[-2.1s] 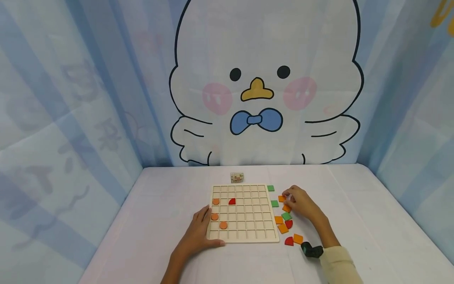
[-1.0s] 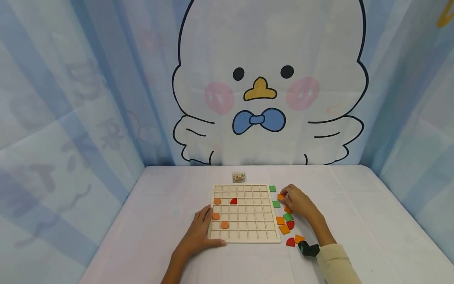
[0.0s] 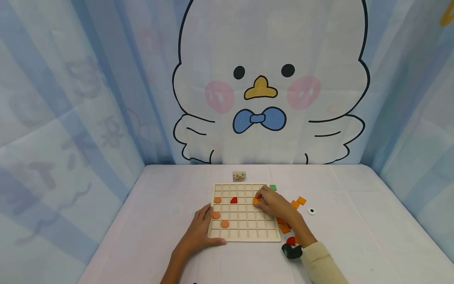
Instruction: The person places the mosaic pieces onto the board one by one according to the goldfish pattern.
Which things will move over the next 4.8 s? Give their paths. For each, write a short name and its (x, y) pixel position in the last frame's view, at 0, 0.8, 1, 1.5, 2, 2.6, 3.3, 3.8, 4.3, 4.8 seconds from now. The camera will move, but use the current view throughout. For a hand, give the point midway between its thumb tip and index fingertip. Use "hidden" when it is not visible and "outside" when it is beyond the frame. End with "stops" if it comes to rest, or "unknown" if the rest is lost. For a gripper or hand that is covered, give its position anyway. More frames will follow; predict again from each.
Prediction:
orange square tile: (256, 201) (235, 206) stops
right hand: (257, 200) (236, 205) (235, 206) (234, 206) (234, 206) (235, 206) (235, 206) (239, 201) (259, 198) (281, 199)

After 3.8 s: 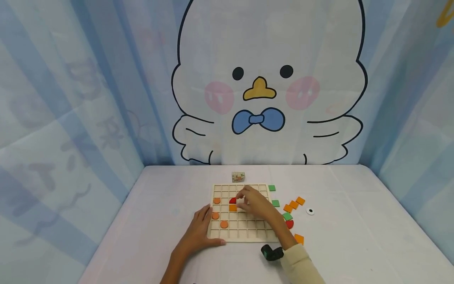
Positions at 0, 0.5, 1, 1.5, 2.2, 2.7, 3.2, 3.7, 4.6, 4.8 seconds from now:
white round eye tile: (310, 211) (310, 211) hidden hidden (310, 208) (310, 208) (308, 207) (294, 206) (262, 209) (255, 210)
right hand: (238, 202) (258, 198) (280, 200) (301, 205) (309, 208) (309, 208) (308, 208) (294, 206) (262, 209) (255, 210)

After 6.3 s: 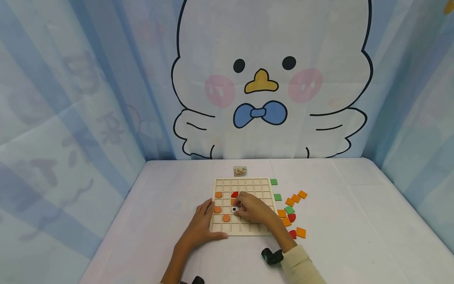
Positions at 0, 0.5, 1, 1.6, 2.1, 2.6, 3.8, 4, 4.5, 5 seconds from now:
red quarter-circle tile: (292, 218) (292, 218) (292, 218) hidden hidden (292, 218) (292, 218) (293, 217) (288, 215) (270, 215)
right hand: (235, 209) (235, 209) (239, 208) (259, 205) (283, 211) (292, 218) (292, 220) (292, 219) (287, 216) (270, 215)

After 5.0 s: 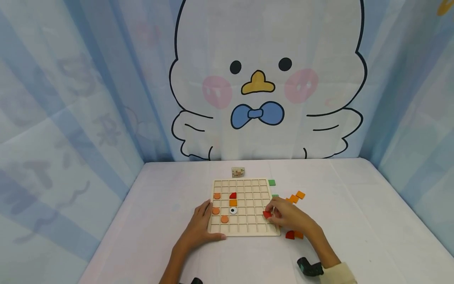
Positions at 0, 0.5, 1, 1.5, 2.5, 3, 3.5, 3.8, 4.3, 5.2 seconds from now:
red quarter-circle tile: (267, 215) (245, 216) (233, 218) stops
orange square tile: (280, 212) (280, 212) (280, 212) (280, 212) (280, 212) (279, 212) (279, 211) (279, 211) (279, 211) (259, 204)
right hand: (267, 215) (245, 216) (235, 218) (234, 218) (238, 215) (255, 210) (277, 210) (278, 212) (278, 212) (259, 204)

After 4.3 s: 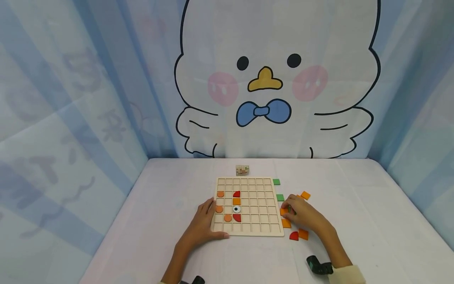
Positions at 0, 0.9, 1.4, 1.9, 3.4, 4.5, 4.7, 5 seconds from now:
orange square tile: (284, 211) (264, 204) (248, 203) (245, 201) stops
right hand: (283, 212) (263, 204) (248, 203) (244, 201) (253, 200) (296, 204) (297, 204) (294, 202)

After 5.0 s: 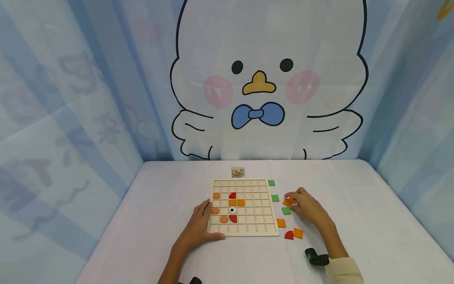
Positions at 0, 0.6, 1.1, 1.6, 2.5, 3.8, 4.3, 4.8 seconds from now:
orange square tile: (287, 202) (286, 203) (285, 202) (275, 202) (245, 210) stops
right hand: (288, 202) (285, 204) (284, 203) (274, 202) (244, 208) (240, 209) (242, 208) (259, 205)

